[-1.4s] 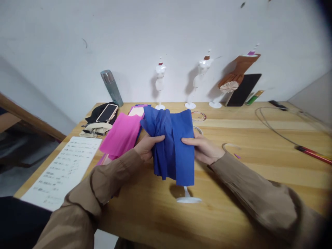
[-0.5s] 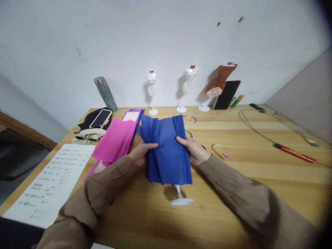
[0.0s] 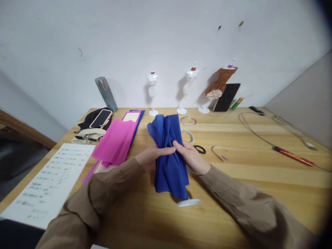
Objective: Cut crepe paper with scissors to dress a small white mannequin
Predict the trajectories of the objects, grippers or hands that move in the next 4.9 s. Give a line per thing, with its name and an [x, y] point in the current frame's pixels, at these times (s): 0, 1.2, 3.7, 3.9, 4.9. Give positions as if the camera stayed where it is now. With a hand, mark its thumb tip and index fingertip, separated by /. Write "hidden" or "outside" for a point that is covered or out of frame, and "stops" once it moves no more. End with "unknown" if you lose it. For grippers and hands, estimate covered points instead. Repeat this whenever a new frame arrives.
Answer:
blue crepe paper: [169, 154] [168, 137] [170, 137] [161, 138] [170, 160]
left hand: [177, 148]/[180, 146] [167, 139]/[165, 129] [148, 122]/[153, 120] [151, 122]/[158, 121] [173, 147]/[181, 143]
right hand: [171, 140]/[166, 143] [172, 136]/[171, 134] unknown

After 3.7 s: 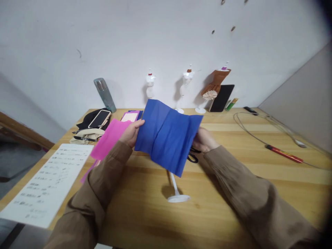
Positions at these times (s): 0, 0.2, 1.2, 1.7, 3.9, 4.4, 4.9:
blue crepe paper: [168, 136] [159, 137] [167, 158] [169, 157] [167, 133] [163, 135] [165, 140]
left hand: [146, 122]/[151, 120] [149, 121]/[156, 121] [170, 146]/[177, 142] unknown

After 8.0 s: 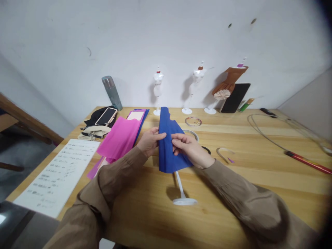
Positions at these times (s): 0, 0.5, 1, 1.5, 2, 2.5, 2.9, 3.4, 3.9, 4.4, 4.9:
blue crepe paper: [168, 141] [170, 142] [171, 142] [173, 147] [174, 145] [170, 143] [170, 146] [171, 144] [173, 147] [175, 146] [171, 144]
left hand: [170, 134]/[168, 130] [172, 136]/[161, 135] [170, 132]/[169, 138] [173, 137]/[171, 136] [173, 133]/[167, 137] [167, 133]/[168, 133] [169, 134]/[172, 136] [173, 135]/[174, 138] [177, 139]/[173, 140] [177, 136]/[173, 136] [171, 135]/[172, 134]
right hand: [169, 142]/[168, 140] [170, 141]/[166, 141] [172, 140]/[169, 134] [172, 142]/[168, 135] [173, 142]/[166, 132] [175, 136]/[174, 135] [174, 139]/[172, 134] [172, 138]/[174, 140] [172, 141]/[173, 136] [173, 140]/[171, 132] [174, 139]/[171, 135]

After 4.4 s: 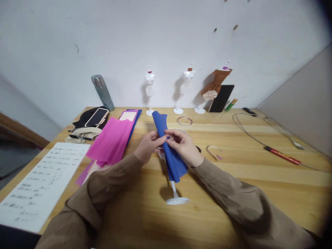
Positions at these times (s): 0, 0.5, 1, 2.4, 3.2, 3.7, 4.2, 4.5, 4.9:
blue crepe paper: [168, 147] [163, 144] [164, 145] [168, 148] [169, 145] [170, 148] [168, 144] [166, 140] [164, 140]
left hand: [169, 136]/[165, 137] [163, 136]/[164, 135] [165, 134]/[160, 140] [172, 141]/[166, 137] [174, 142]/[171, 147] [175, 145]/[175, 150] [171, 143]/[169, 145] [170, 136]/[168, 143] [169, 137]/[168, 142]
right hand: [165, 140]/[163, 133] [166, 139]/[163, 136] [165, 143]/[160, 137] [166, 139]/[167, 136] [168, 136]/[166, 137] [168, 138]/[167, 143] [166, 137]/[166, 134] [161, 131]/[162, 128] [161, 131]/[161, 132]

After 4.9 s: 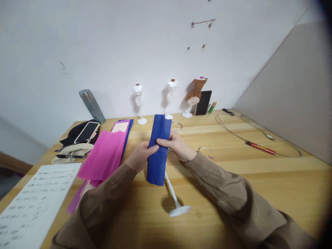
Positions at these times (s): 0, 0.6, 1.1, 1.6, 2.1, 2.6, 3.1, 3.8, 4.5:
blue crepe paper: [159, 149] [164, 157] [164, 158] [163, 138] [172, 127] [169, 124] [175, 128] [171, 128] [169, 134]
left hand: [164, 146]/[163, 150] [169, 152]/[168, 157] [167, 172]/[168, 166] [164, 159]/[163, 155] [162, 150]/[162, 151] [144, 138]/[145, 138] [157, 141]/[158, 145] [163, 150]/[159, 146] [166, 148]/[163, 149]
right hand: [155, 141]/[156, 142] [161, 133]/[165, 133] [167, 125]/[170, 126] [158, 137]/[159, 138] [161, 133]/[164, 131] [161, 133]/[155, 138] [160, 141]/[159, 134] [161, 135]/[164, 133] [159, 138]/[161, 133]

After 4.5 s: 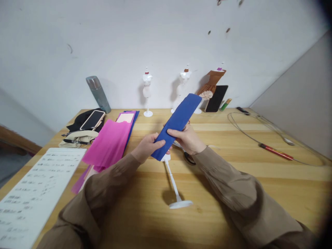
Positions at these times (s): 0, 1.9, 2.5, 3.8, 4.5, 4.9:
blue crepe paper: [176, 127] [151, 135] [153, 133] [155, 137] [155, 139] [153, 136]
black-handled scissors: [187, 154] [172, 138] [176, 126] [172, 139] stops
left hand: [171, 141]/[168, 143] [154, 131]/[155, 132] [159, 131]/[157, 130] [160, 135]/[160, 136] [161, 136]/[159, 139] [159, 132]/[158, 135]
right hand: [166, 130]/[167, 126] [178, 147]/[175, 140] [175, 139]/[169, 128] [176, 148]/[166, 141] [175, 150]/[170, 147] [176, 149]/[167, 143]

